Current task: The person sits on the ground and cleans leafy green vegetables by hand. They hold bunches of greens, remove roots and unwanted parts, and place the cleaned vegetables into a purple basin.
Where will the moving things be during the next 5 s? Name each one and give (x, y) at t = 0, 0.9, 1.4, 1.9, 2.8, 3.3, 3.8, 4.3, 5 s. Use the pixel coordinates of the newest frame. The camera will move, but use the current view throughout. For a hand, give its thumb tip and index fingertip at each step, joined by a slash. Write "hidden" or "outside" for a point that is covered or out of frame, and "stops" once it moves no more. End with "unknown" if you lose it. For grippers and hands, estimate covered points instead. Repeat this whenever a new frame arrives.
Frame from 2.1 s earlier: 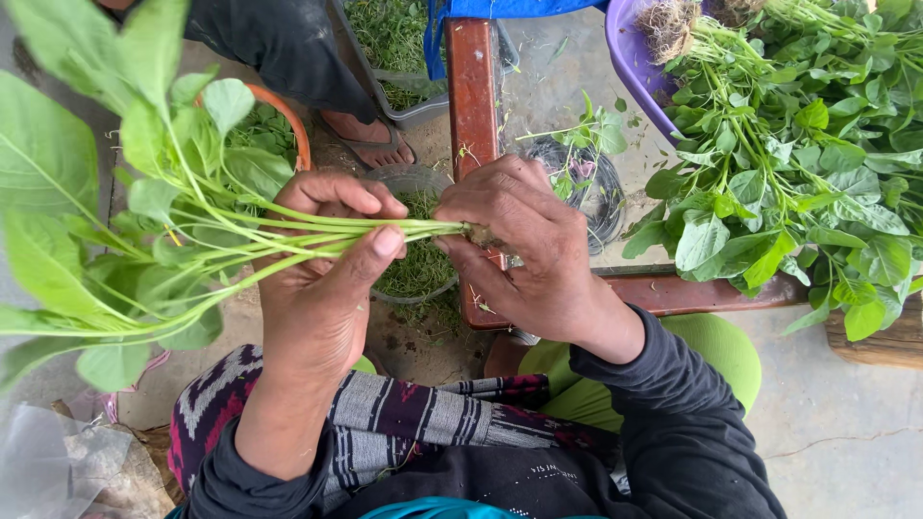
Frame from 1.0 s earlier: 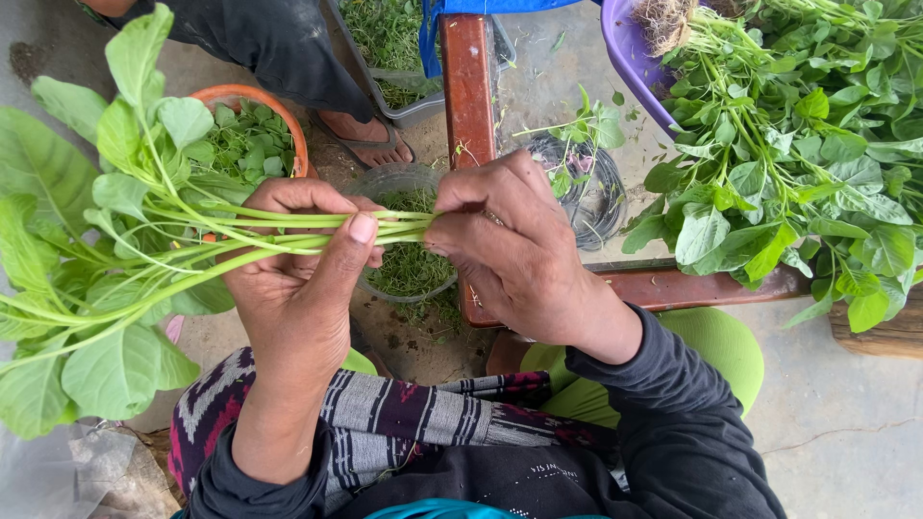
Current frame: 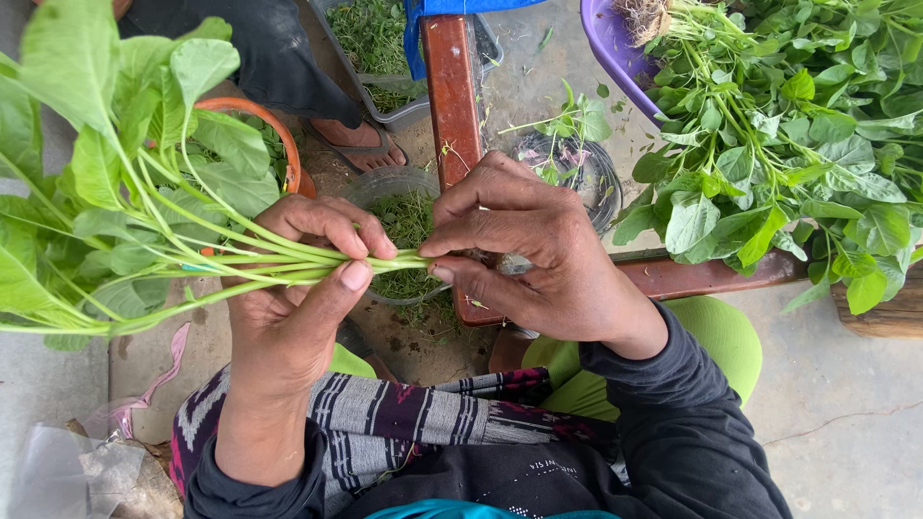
bunch of leafy greens with roots: (173, 238) (190, 233) (177, 229) (166, 238) (136, 236) (158, 238) (152, 218) (160, 215) (145, 211)
left hand: (368, 263)/(354, 255) (377, 268)/(359, 262) (354, 253)/(335, 250) (346, 228)/(320, 226) (351, 228)/(323, 210) (363, 224)/(336, 218) (358, 218)/(331, 220) (352, 205)/(325, 205) (340, 218)/(322, 215)
right hand: (448, 273)/(430, 252) (443, 219)/(449, 213) (450, 251)/(436, 231) (447, 223)/(447, 218) (434, 259)/(423, 222) (431, 259)/(418, 241) (445, 243)/(428, 223) (425, 219)/(420, 222) (416, 198)/(405, 177)

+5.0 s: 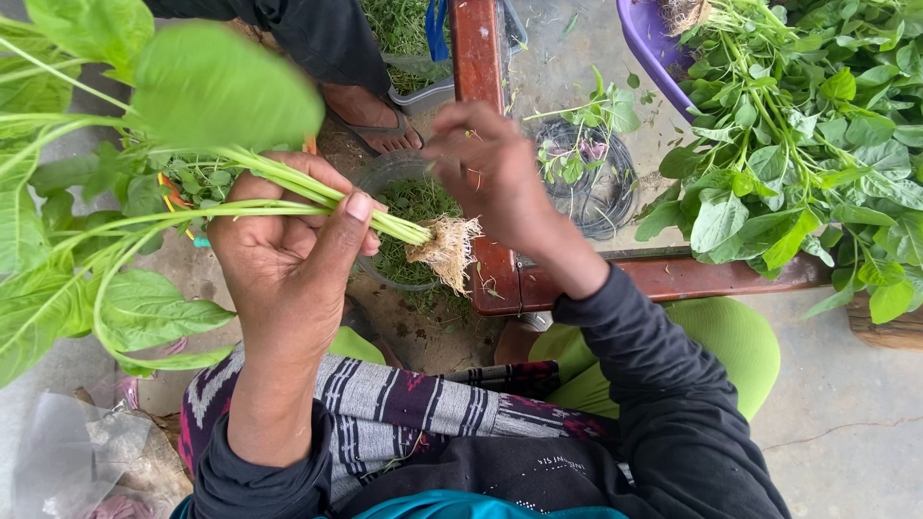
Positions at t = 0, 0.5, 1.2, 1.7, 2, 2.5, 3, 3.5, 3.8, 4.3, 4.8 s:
bunch of leafy greens with roots: (166, 180) (183, 188) (183, 199) (174, 203) (161, 204) (155, 179) (274, 177) (327, 192) (338, 181) (379, 193) (301, 129)
left hand: (363, 198)/(346, 194) (381, 204)/(358, 198) (373, 211)/(354, 207) (371, 211)/(352, 206) (379, 210)/(360, 205) (426, 251)/(420, 205) (458, 228)/(445, 173) (459, 197)/(451, 176) (452, 255)/(452, 217) (392, 258)/(407, 221) (462, 224)/(471, 182)
right hand: (437, 182)/(427, 160) (443, 240)/(436, 220) (481, 191)/(466, 173) (441, 251)/(427, 229) (443, 249)/(432, 230) (489, 220)/(480, 182) (510, 230)/(530, 202) (543, 167)/(542, 141) (511, 188)/(512, 175) (481, 237)/(495, 161) (513, 254)/(479, 245)

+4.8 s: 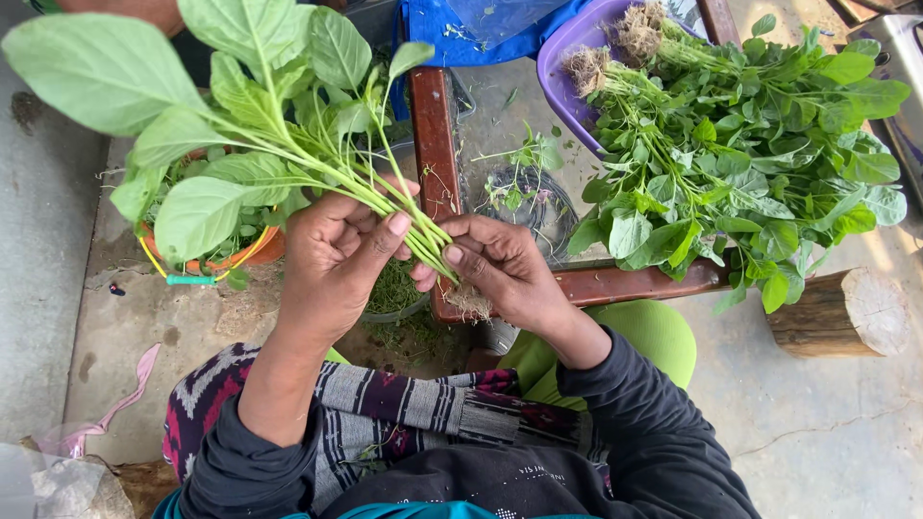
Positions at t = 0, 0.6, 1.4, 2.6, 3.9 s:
bunch of leafy greens with roots: (281, 151) (281, 164) (309, 169) (275, 161) (293, 143)
left hand: (405, 220)/(411, 192) (395, 240)/(412, 197) (406, 229)/(417, 208) (357, 189)/(354, 183) (348, 172)/(346, 167)
right hand: (448, 249)/(422, 246) (460, 249)/(433, 253) (464, 264)/(435, 270) (369, 241)/(374, 231) (352, 215)/(347, 210)

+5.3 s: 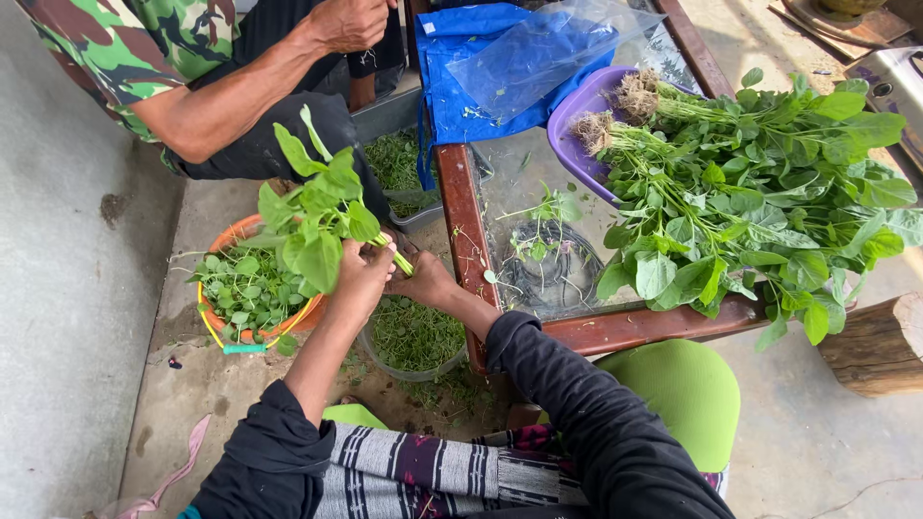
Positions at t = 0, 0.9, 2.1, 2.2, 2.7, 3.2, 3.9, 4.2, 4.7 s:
bunch of leafy greens with roots: (325, 216) (356, 226) (364, 252) (364, 252) (353, 243) (355, 241) (346, 232) (295, 232) (279, 255)
left hand: (394, 246)/(384, 240) (387, 240)/(377, 229) (384, 228)/(371, 216) (382, 227)/(369, 215) (376, 231)/(363, 219) (380, 229)/(365, 217) (378, 243)/(367, 232) (394, 250)/(384, 232) (384, 263)/(369, 246)
right hand: (388, 291)/(404, 280) (394, 272)/(393, 265) (375, 278)/(372, 269) (375, 281)/(373, 270) (377, 272)/(375, 266) (379, 269)/(376, 264) (383, 269)/(386, 262) (386, 264)/(390, 265) (374, 278)/(379, 275)

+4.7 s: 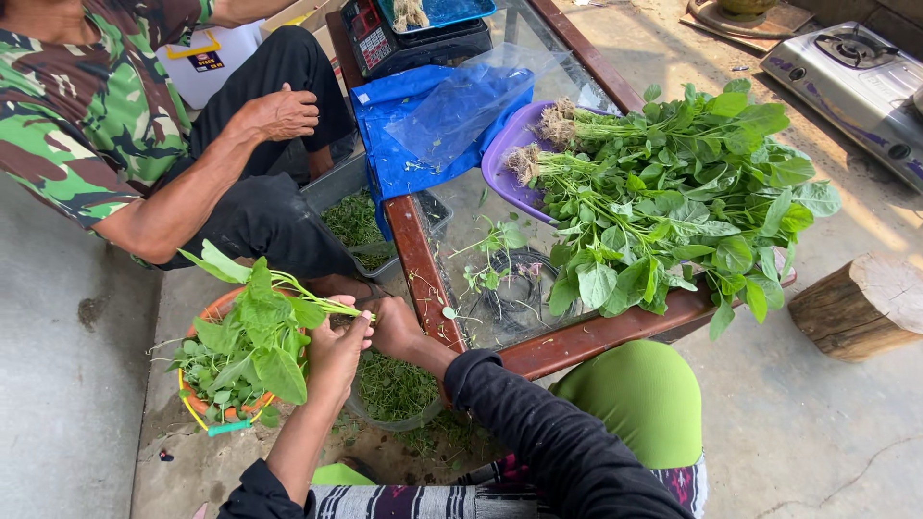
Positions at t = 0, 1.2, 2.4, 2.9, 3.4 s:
bunch of leafy greens with roots: (267, 324) (345, 277) (513, 210) stops
left hand: (367, 316)/(350, 302) (394, 301)/(394, 289) unknown
right hand: (361, 331)/(365, 328) (415, 296)/(410, 285) (605, 360)/(601, 331) (632, 456)/(609, 417) (629, 481)/(625, 472)

